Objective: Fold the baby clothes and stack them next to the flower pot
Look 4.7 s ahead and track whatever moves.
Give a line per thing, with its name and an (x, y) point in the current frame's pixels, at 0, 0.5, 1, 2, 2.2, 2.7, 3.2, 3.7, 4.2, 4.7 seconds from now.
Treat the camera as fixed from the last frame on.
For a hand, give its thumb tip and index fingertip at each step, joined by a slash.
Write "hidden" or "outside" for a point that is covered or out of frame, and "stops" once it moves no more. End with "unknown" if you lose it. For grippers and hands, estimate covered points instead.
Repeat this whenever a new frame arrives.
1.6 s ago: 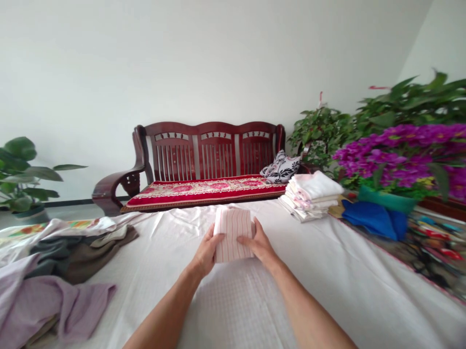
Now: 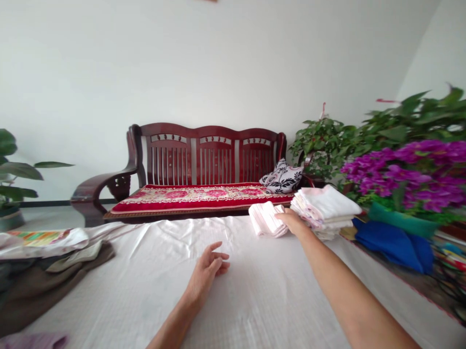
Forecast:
left hand: (225, 255)/(222, 244) (227, 256)/(226, 247) (228, 258)/(227, 252) (228, 258)/(227, 254) (226, 259)/(227, 255) (211, 294)/(225, 284) (128, 339)/(139, 306) (68, 343)/(97, 311) outside outside
right hand: (274, 212)/(274, 209) (278, 211)/(279, 201) (267, 224)/(266, 214) (280, 229)/(271, 223) (273, 235)/(269, 224) (238, 301)/(235, 276) (244, 302)/(237, 283) (245, 300)/(237, 284) (246, 297)/(239, 283) (246, 296)/(239, 283)

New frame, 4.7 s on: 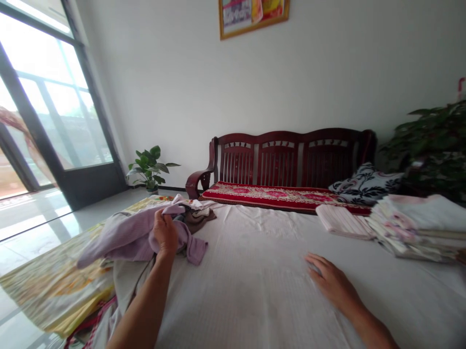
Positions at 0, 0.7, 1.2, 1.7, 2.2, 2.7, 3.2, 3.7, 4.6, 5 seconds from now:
lilac baby pants: (136, 234) (244, 265) (239, 262) (239, 263) (292, 264) (293, 265) (293, 262) (292, 261) (285, 255) (281, 259)
left hand: (167, 214)/(170, 209) (271, 275)/(278, 277) (270, 282)/(277, 287) (270, 281)/(276, 288) (260, 262)/(267, 260) (239, 253)/(237, 243) (240, 211)/(234, 199) (243, 234)/(242, 237) (213, 222)/(216, 214) (205, 221)/(209, 220)
right hand: (311, 267)/(304, 259) (310, 266)/(302, 261) (290, 254)/(285, 256) (271, 253)/(271, 254) (354, 255)/(359, 263) (356, 255)/(355, 258) (356, 255)/(355, 262) (352, 255)/(355, 261) (352, 256)/(355, 262) (354, 254)/(352, 259)

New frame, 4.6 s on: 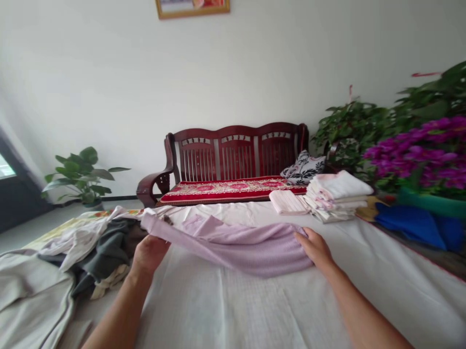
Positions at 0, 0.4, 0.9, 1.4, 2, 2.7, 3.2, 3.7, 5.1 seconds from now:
lilac baby pants: (244, 246) (240, 251) (240, 250) (244, 263) (246, 261) (247, 259) (243, 261) (252, 262) (246, 257)
left hand: (161, 232)/(166, 222) (154, 233)/(160, 229) (159, 245)/(159, 240) (168, 253)/(172, 246) (189, 236)/(193, 232) (187, 199)/(187, 196) (211, 246)/(212, 244) (196, 249)/(198, 248) (216, 287)/(225, 263)
right hand: (295, 232)/(298, 237) (296, 231)/(295, 234) (297, 228)/(295, 223) (306, 232)/(307, 232) (298, 226)/(295, 233) (303, 224)/(297, 218) (297, 231)/(297, 226) (318, 231)/(319, 237) (260, 260)/(257, 239)

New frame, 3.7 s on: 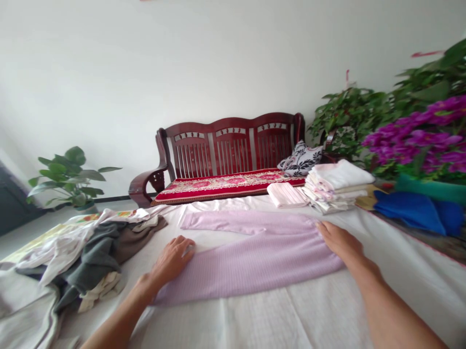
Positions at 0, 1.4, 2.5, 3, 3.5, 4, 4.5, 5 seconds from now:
lilac baby pants: (251, 258) (246, 255) (245, 255) (245, 255) (246, 257) (246, 260) (246, 259) (243, 263)
left hand: (192, 250)/(194, 248) (215, 289)/(223, 263) (191, 219)/(188, 213) (191, 222)/(187, 212) unknown
right hand: (318, 223)/(319, 230) (260, 257)/(256, 235) (272, 244)/(266, 233) (273, 244)/(266, 232) (273, 244)/(266, 233) (311, 225)/(310, 220) (313, 229)/(312, 227) (320, 228)/(316, 223)

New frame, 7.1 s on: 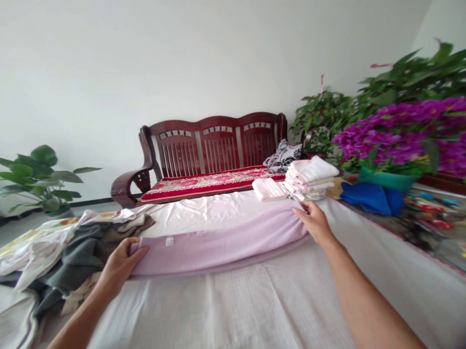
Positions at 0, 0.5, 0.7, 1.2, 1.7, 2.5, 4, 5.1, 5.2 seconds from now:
left hand: (150, 245)/(144, 243) (167, 239)/(168, 232) (199, 226)/(202, 224) (251, 233)/(250, 221) (235, 235)/(234, 222) (215, 239)/(212, 226) (162, 245)/(162, 240) (153, 248)/(155, 239) (157, 246)/(161, 238)
right hand: (293, 208)/(296, 204) (288, 212)/(288, 204) (282, 219)/(284, 209) (281, 221)/(283, 211) (289, 218)/(292, 210) (295, 220)/(302, 226) (296, 210)/(298, 213) (281, 222)/(279, 220) (278, 222)/(276, 220)

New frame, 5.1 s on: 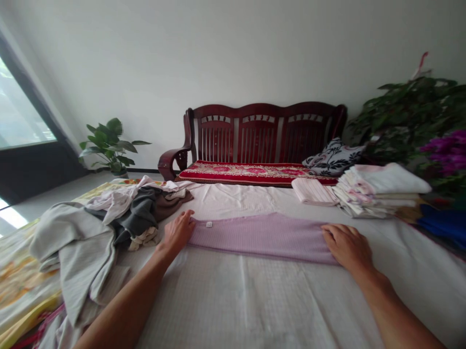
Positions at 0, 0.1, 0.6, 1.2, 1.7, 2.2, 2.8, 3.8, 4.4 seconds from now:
left hand: (193, 221)/(195, 213) (197, 220)/(200, 214) (221, 248)/(223, 248) (216, 246)/(217, 249) (230, 237)/(224, 244) (260, 244)/(259, 228) (224, 243)/(224, 226) (281, 252)/(278, 232) (294, 232)/(290, 220)
right hand: (327, 231)/(323, 228) (324, 230)/(320, 227) (288, 255)/(286, 257) (288, 255)/(286, 260) (282, 236)/(281, 240) (269, 244)/(269, 227) (305, 236)/(309, 223) (319, 234)/(316, 224) (341, 231)/(345, 232)

